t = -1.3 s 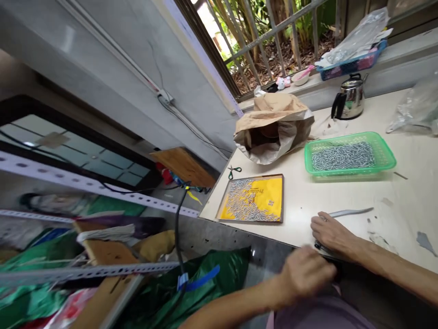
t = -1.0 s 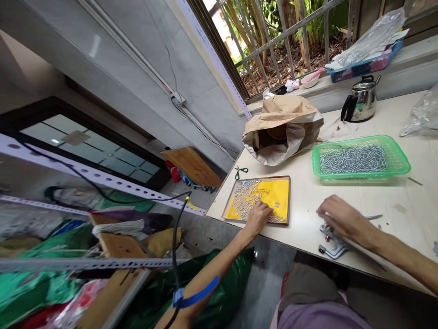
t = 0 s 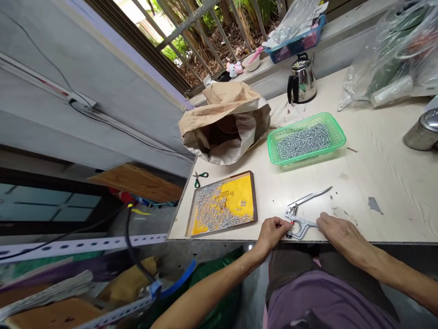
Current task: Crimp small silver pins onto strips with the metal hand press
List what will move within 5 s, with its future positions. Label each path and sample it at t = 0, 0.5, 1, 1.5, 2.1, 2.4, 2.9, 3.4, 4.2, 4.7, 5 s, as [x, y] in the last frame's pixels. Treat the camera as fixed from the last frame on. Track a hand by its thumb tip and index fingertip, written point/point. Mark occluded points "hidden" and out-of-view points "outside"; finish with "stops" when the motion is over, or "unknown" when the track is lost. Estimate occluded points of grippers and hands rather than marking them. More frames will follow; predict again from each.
left hand: [291, 224]/[290, 227] [293, 231]/[290, 236] [296, 230]/[291, 234] [320, 225]/[321, 205] [322, 218]/[318, 221] [323, 218]/[320, 216] [324, 266]/[327, 254] [282, 233]/[287, 233] [239, 207]/[241, 211] [286, 222]/[285, 225] [289, 224]/[288, 228]
right hand: [327, 229]/[318, 231] [321, 226]/[313, 198] [322, 230]/[313, 193] [325, 226]/[320, 205] [328, 215]/[328, 220] [327, 216]/[325, 215] [295, 224]/[294, 225] [281, 203]/[276, 204] [312, 217]/[310, 218] [321, 223]/[316, 233] [324, 222]/[317, 231]

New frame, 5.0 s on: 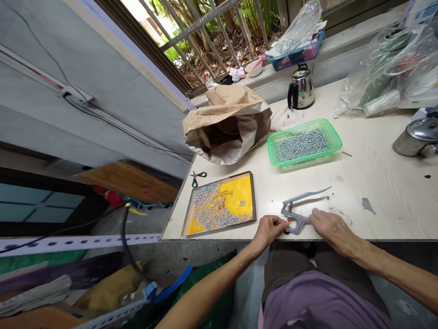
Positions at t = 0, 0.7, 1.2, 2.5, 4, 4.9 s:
left hand: [288, 223]/[286, 228] [297, 232]/[287, 234] [297, 230]/[285, 234] [315, 214]/[312, 214] [320, 233]/[320, 219] [243, 208]/[247, 207]
right hand: [321, 221]/[314, 229] [315, 201]/[310, 203] [307, 217]/[303, 194] [319, 209]/[321, 214] [273, 189]/[266, 191] [308, 217]/[302, 216]

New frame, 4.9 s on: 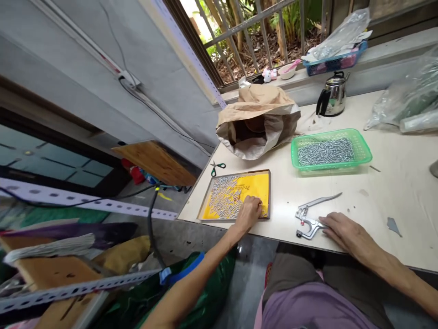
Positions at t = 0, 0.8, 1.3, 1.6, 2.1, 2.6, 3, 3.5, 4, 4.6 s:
left hand: [258, 204]/[262, 205] [304, 229]/[298, 234] [304, 235]/[298, 238] [308, 237]/[298, 238] [308, 236]/[298, 238] [304, 228]/[301, 230] [331, 237]/[334, 214] [331, 235]/[332, 216] [335, 231]/[326, 229] [348, 252]/[349, 237]
right hand: [327, 225]/[319, 223] [339, 231]/[333, 240] [337, 232]/[334, 243] [334, 233]/[333, 241] [330, 235]/[324, 202] [331, 234]/[332, 220] [338, 240]/[330, 214] [336, 236]/[334, 216] [335, 225]/[338, 233] [340, 204]/[338, 204]

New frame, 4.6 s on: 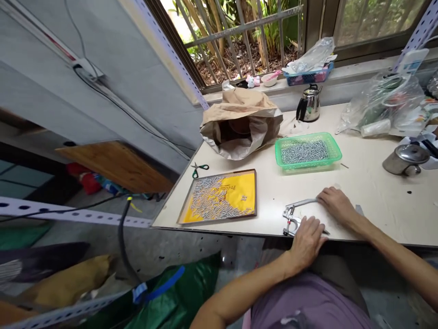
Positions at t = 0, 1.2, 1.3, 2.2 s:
left hand: [326, 238]/[326, 225] [252, 203]/[251, 198] [252, 205]/[250, 207] [294, 220]/[290, 223]
right hand: [318, 197]/[317, 198] [313, 156]/[309, 149] [313, 177]/[308, 172] [321, 220]/[319, 228]

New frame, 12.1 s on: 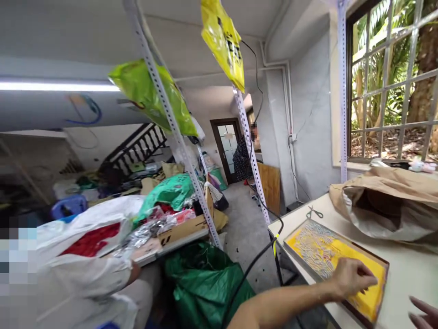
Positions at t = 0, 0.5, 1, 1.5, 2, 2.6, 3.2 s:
left hand: [376, 281]/[375, 279] [366, 264]/[361, 272] [352, 255]/[347, 261] outside outside outside outside

